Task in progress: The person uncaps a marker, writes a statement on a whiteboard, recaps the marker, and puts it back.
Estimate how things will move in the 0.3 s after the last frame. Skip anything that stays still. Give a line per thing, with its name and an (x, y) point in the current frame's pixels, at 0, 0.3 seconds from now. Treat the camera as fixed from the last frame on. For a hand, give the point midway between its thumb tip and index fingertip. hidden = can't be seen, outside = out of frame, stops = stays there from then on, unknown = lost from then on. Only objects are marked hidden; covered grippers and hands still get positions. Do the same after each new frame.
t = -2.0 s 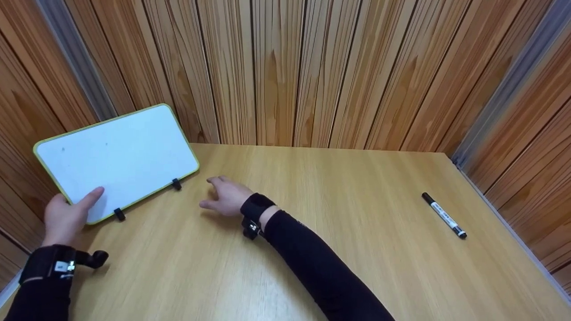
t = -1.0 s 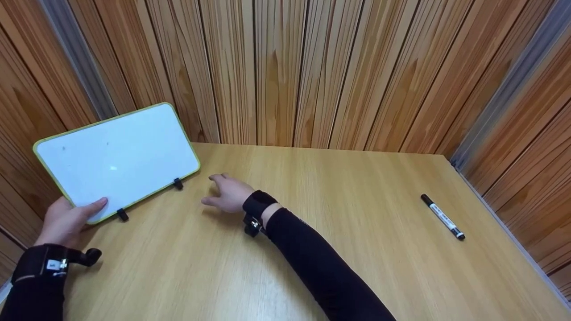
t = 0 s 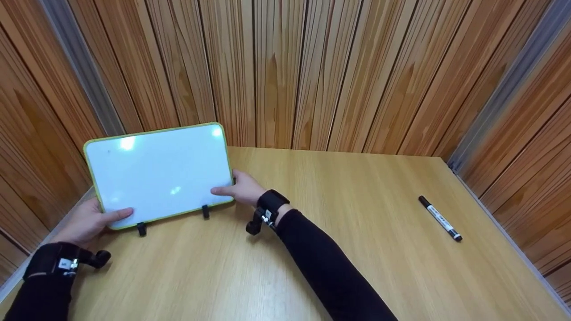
green-framed whiteboard: (161, 177) (174, 178)
left hand: (137, 203) (151, 206)

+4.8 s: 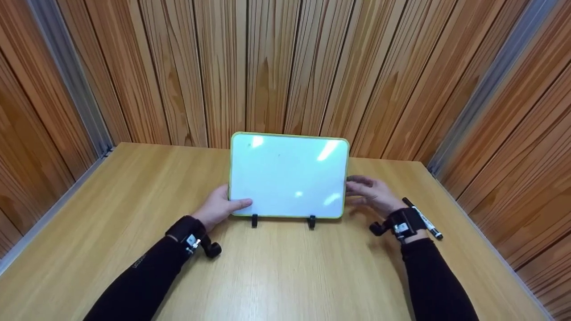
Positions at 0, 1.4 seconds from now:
black and white marker: (425, 220) (410, 207)
right hand: (353, 182) (411, 208)

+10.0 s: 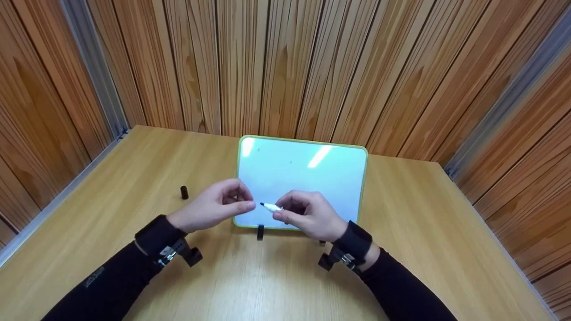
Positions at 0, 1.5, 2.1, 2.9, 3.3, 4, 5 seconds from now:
black and white marker: (282, 211) (274, 207) (284, 206) (297, 200) (304, 193) (317, 182) (289, 181)
left hand: (257, 205) (257, 209) (265, 216) (242, 177) (252, 186) (260, 194) (261, 193)
right hand: (278, 215) (281, 212) (282, 206) (291, 200) (299, 194) (312, 180) (284, 180)

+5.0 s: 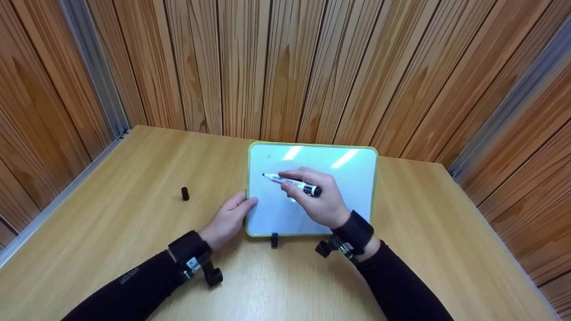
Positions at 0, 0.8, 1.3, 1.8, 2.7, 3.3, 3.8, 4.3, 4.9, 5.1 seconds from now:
black and white marker: (292, 184) (287, 183) (286, 184) (286, 190) (283, 202) (282, 206) (287, 194) (284, 195) (289, 193) (292, 192)
right hand: (286, 182) (279, 182) (279, 182) (277, 189) (274, 204) (273, 209) (277, 195) (276, 195) (280, 194) (283, 193)

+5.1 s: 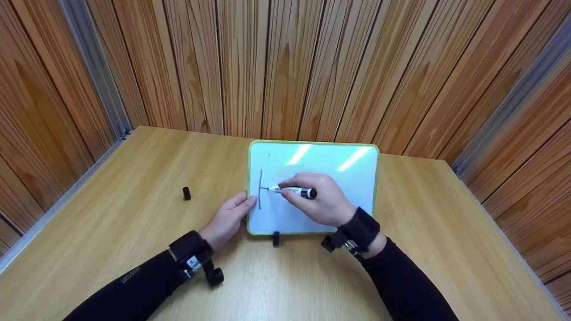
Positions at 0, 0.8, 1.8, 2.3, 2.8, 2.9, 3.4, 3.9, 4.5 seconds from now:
black and white marker: (293, 191) (299, 189) (299, 188) (302, 182) (303, 179) (302, 179) (302, 182) (300, 188) (299, 192)
right hand: (284, 191) (290, 190) (291, 189) (294, 182) (294, 178) (293, 178) (293, 181) (292, 188) (290, 194)

